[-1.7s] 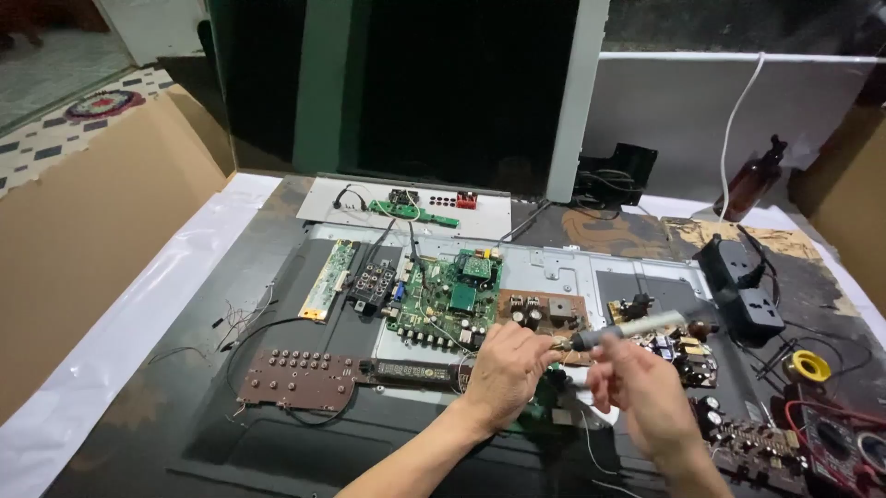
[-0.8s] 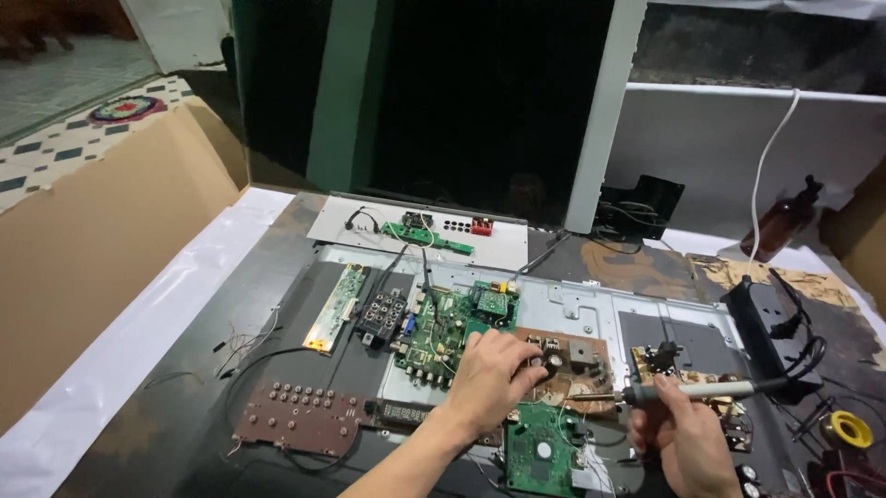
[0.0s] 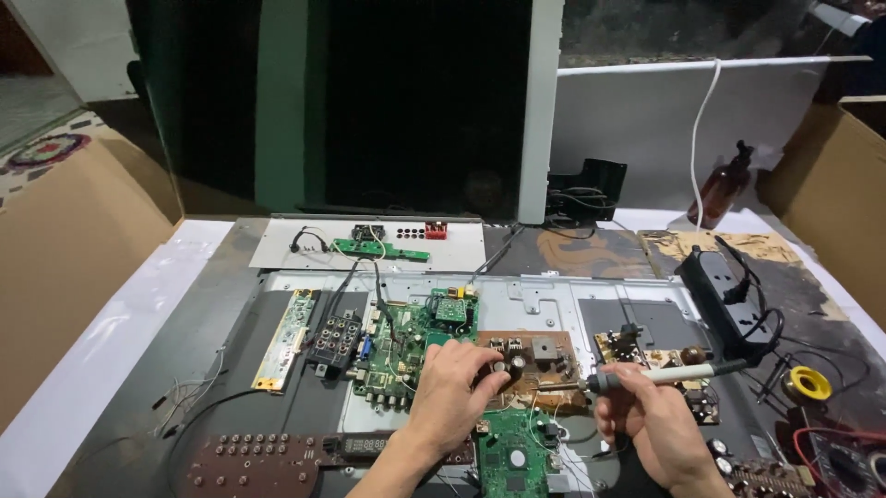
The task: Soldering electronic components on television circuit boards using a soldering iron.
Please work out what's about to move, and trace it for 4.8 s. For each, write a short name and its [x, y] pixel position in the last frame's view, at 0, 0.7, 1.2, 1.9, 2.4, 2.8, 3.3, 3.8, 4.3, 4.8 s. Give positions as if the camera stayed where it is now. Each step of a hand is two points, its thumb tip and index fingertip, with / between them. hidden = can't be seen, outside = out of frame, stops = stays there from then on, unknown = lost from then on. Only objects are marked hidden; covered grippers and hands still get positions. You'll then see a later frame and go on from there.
soldering iron with white handle: [641, 378] [628, 381] [623, 387] stops
left hand: [506, 377]/[500, 359] [496, 362]/[495, 354] [519, 417]/[500, 406] [513, 412]/[496, 408] [513, 411]/[497, 409] [513, 411]/[497, 411] [513, 412]/[499, 406] [513, 410]/[497, 410] [494, 428]/[474, 415] [479, 417]/[474, 413]
right hand: [623, 367]/[600, 376] [613, 380]/[596, 373] [601, 388]/[589, 378] [599, 391]/[596, 390] stops

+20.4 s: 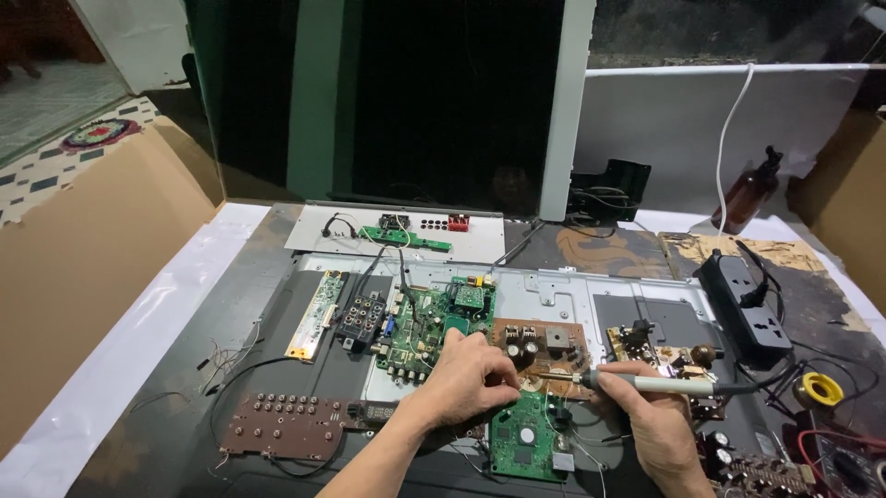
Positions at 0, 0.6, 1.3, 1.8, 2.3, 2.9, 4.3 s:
soldering iron with white handle: [629, 382] [629, 384] [630, 385] [645, 383] [642, 379] [649, 384] [632, 411]
left hand: [525, 399]/[516, 394] [524, 398]/[517, 393] [522, 399]/[515, 393] [529, 401]/[516, 393] [517, 364]/[516, 340] stops
right hand: [602, 376]/[600, 374] [603, 379]/[599, 376] [605, 378]/[600, 378] [621, 372]/[618, 370] [619, 371]/[615, 368] [621, 373]/[614, 371] [593, 392]/[593, 388]

